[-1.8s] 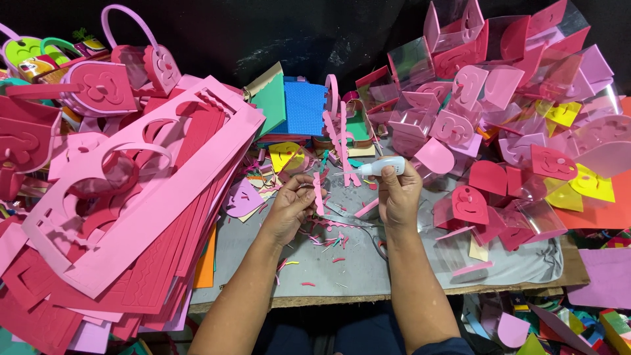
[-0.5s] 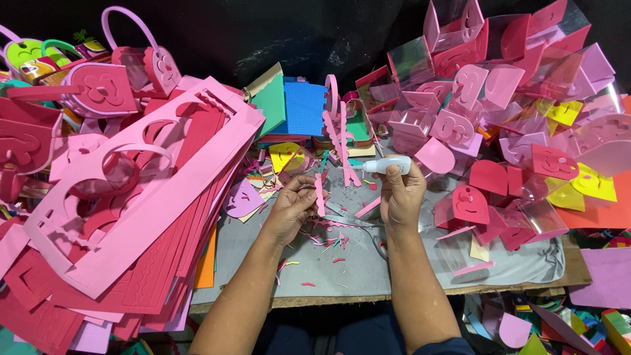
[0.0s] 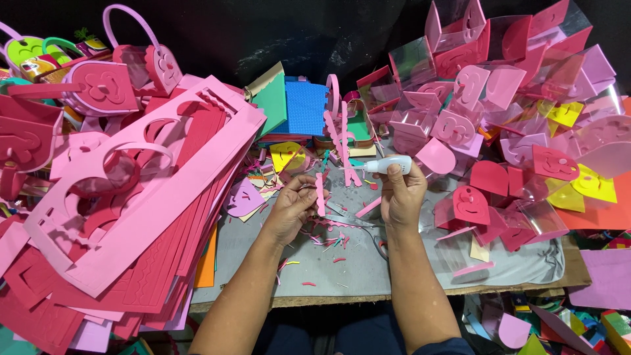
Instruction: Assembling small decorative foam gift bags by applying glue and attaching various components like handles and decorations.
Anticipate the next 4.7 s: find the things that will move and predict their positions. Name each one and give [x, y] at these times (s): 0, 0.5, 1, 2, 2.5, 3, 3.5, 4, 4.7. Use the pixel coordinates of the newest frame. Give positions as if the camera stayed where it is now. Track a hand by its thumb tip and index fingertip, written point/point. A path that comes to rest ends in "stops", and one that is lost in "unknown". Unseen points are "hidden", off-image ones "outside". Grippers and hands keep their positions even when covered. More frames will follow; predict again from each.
small white glue bottle: [390, 165] [392, 165] [390, 167] [366, 168] stops
short pink scalloped foam strip: [320, 194] [320, 194] [319, 194] [313, 191] [314, 189] [318, 190] [344, 177] [341, 176] [323, 174]
red foam and clear plastic bag body: [300, 165] [300, 165] [300, 165] [300, 165] [300, 165] [300, 165] [304, 173] [310, 173] [312, 163]
left hand: [317, 191]/[316, 181] [317, 191]/[317, 181] [316, 191]/[316, 182] [309, 188]/[308, 175] [310, 186]/[307, 173] [314, 189]/[310, 176] [274, 172]/[275, 174] [301, 179]/[304, 163] [279, 181]/[310, 163]
right hand: [393, 164]/[390, 159] [392, 164]/[390, 157] [392, 166]/[389, 158] [362, 171]/[372, 169] [341, 183]/[342, 180] [324, 194]/[321, 194] [349, 182]/[346, 179] [345, 180]/[345, 177] [325, 187]/[328, 183]

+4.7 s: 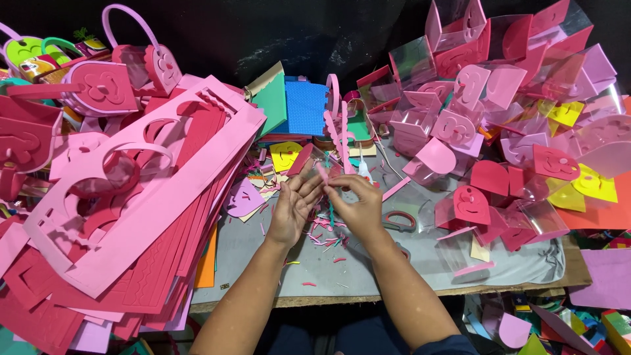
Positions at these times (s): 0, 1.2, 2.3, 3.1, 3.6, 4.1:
short pink scalloped foam strip: [322, 175] [314, 179] [310, 180] [307, 179] stops
left hand: [278, 181]/[309, 163] [281, 182]/[307, 159] [279, 182]/[305, 157] [279, 184]/[303, 159] [280, 184]/[299, 157] [282, 185]/[297, 157]
right hand: [324, 187]/[327, 183] [320, 189]/[324, 183] [316, 188]/[320, 183] [316, 187]/[318, 186] stops

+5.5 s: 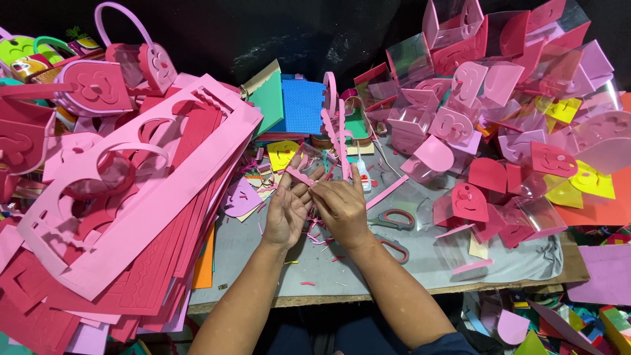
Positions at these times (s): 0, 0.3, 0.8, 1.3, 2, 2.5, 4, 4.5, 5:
short pink scalloped foam strip: [302, 177] [311, 180] [315, 182] [317, 184] [315, 183] [318, 187] [324, 205] stops
red foam and clear plastic bag body: [312, 163] [316, 163] [320, 166] [320, 167] [318, 166] [316, 166] [321, 180] [316, 184] [317, 185]
left hand: [278, 187]/[294, 157] [297, 194]/[305, 162] [306, 202]/[313, 167] [319, 204]/[318, 163] [310, 200]/[320, 163] [308, 205]/[324, 167] [292, 185]/[331, 182] [307, 190]/[323, 186] [314, 201]/[328, 185]
right hand: [312, 190]/[311, 189] [311, 187]/[319, 178] stops

